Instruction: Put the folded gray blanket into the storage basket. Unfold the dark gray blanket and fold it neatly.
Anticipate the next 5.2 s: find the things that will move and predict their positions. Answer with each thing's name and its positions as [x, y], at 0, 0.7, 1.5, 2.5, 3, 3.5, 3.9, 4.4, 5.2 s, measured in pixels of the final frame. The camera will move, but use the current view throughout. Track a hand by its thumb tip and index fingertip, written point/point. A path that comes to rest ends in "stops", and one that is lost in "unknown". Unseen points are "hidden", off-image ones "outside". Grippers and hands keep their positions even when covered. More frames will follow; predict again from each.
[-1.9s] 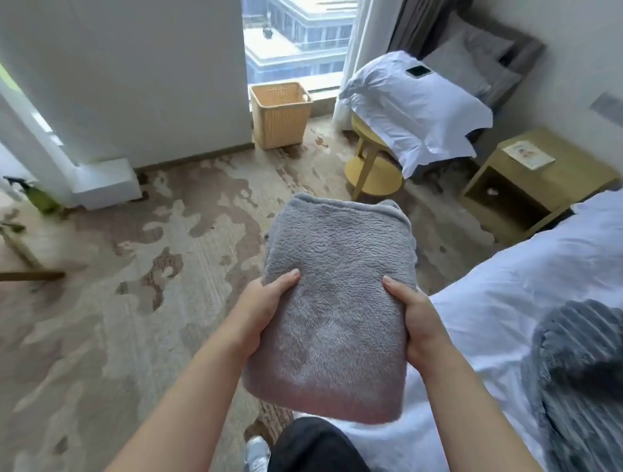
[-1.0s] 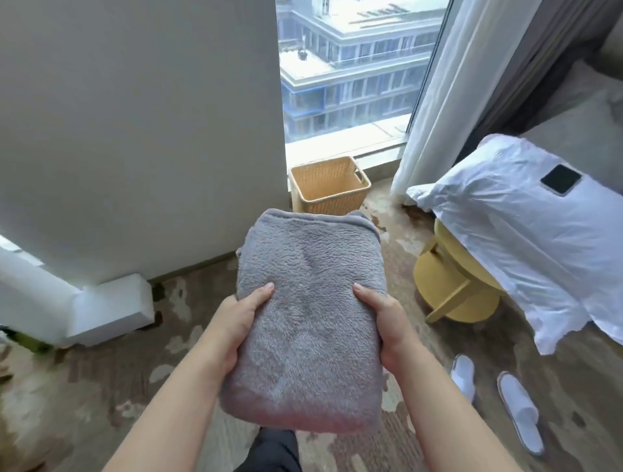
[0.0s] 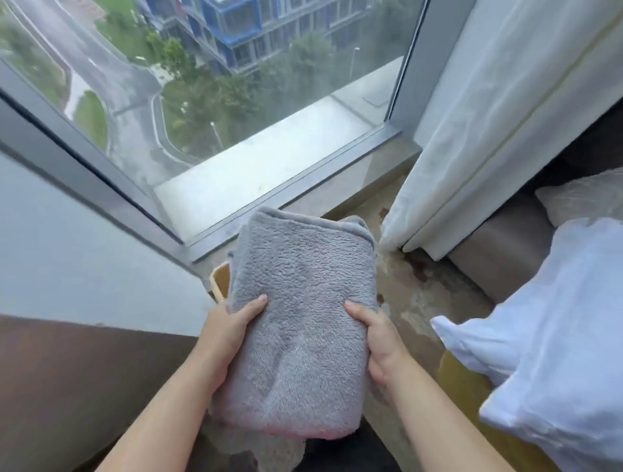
folded light gray fleece blanket: [300, 323] [285, 287] [292, 290] [289, 293] [291, 290] [291, 290] [291, 290] [291, 290] hidden
left hand: [269, 297]/[268, 298] [283, 276]/[275, 276] [286, 273]/[279, 267] [289, 298]/[274, 289] [280, 313]/[279, 315] [264, 207]/[262, 220] [313, 194]/[303, 213] outside unknown
right hand: [342, 310]/[338, 301] [297, 298]/[296, 295] [305, 311]/[305, 313] [297, 282]/[297, 268] [292, 293]/[293, 289] [276, 179]/[285, 187] [411, 182]/[422, 203] outside unknown

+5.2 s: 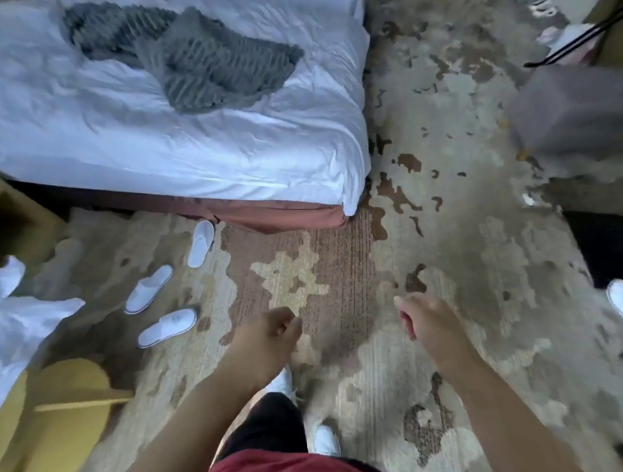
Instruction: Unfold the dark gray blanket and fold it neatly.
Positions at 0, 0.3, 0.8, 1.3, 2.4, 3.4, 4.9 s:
dark gray ribbed plush blanket: [190, 56] [190, 56] [190, 56] [190, 56] [190, 56] outside outside
left hand: [295, 315]/[287, 339] [367, 191]/[356, 203] [416, 93]/[407, 102] [398, 54]/[405, 53] [322, 44]/[325, 34] [266, 21]/[260, 25] [292, 33]/[295, 32]
right hand: [395, 300]/[406, 321] [430, 265]/[438, 276] [454, 109]/[462, 113] [435, 20]/[443, 21] [288, 23]/[290, 21] outside [319, 5]/[318, 13]

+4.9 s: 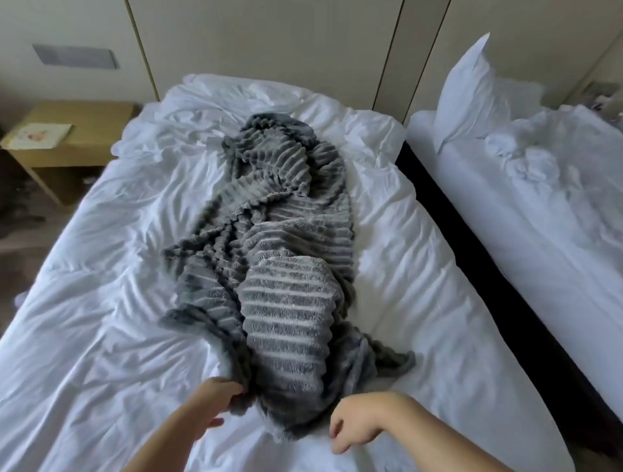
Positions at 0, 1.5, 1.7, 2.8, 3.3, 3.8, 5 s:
dark gray ribbed plush blanket: [282, 263] hidden [280, 278] [293, 343] [299, 387] outside [312, 231]

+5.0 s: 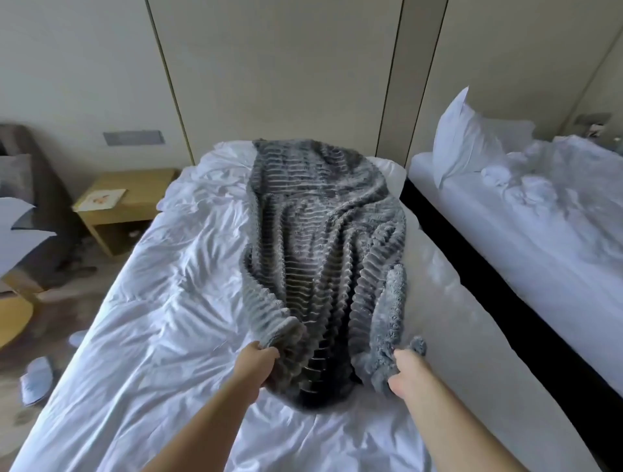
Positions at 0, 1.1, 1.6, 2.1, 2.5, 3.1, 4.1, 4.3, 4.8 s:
dark gray ribbed plush blanket: [323, 258] [318, 230] [323, 227] [318, 244] [316, 244] [323, 240] [310, 244] [311, 240] [321, 284]
left hand: [276, 358]/[276, 356] [309, 279]/[312, 282] [321, 287]/[329, 286] [303, 301]/[316, 306] [282, 307]/[306, 319] [303, 304]/[328, 314] [280, 302]/[294, 306] [329, 308]/[330, 322] [219, 373]/[217, 386]
right hand: [397, 351]/[395, 352] [327, 295]/[316, 284] [325, 289]/[329, 299] [355, 267]/[357, 262] [302, 314]/[293, 301] [343, 335]/[329, 305] [328, 303]/[320, 283] [324, 308]/[303, 282] [476, 375]/[471, 379]

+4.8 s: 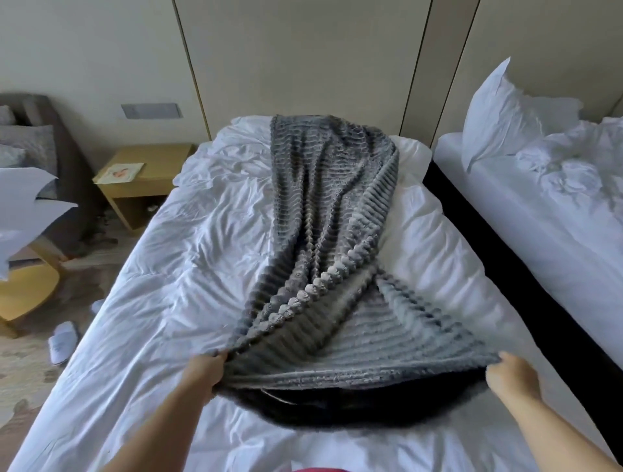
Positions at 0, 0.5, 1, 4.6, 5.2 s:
dark gray ribbed plush blanket: [336, 268] [329, 228] [325, 224] [305, 336] [302, 319]
left hand: [227, 352]/[225, 365] [196, 340]/[202, 344] [251, 286]/[248, 293] [258, 460]/[258, 464] [281, 412]/[286, 416]
right hand: [501, 375]/[495, 379] [439, 311]/[443, 308] [405, 264]/[411, 274] [388, 447]/[388, 457] [316, 346]/[329, 349]

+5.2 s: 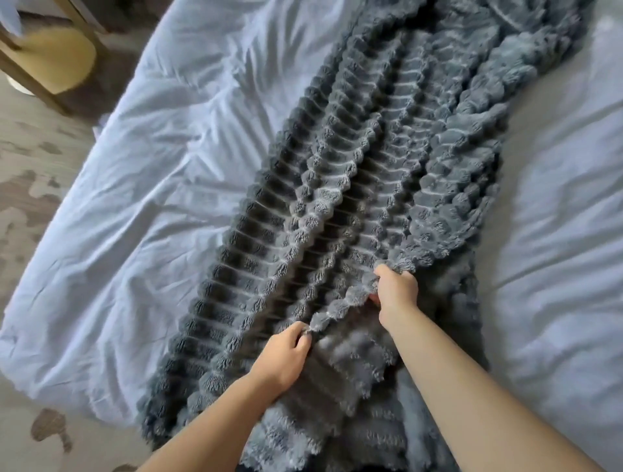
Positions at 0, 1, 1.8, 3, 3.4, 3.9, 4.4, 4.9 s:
dark gray ribbed plush blanket: [370, 224] [368, 186] [335, 151] hidden hidden hidden [400, 183] [397, 166]
left hand: [308, 331]/[313, 336] [235, 216]/[241, 231] [251, 189]/[255, 224] unknown
right hand: [377, 267]/[391, 272] [400, 240]/[388, 233] [257, 155]/[253, 176] unknown

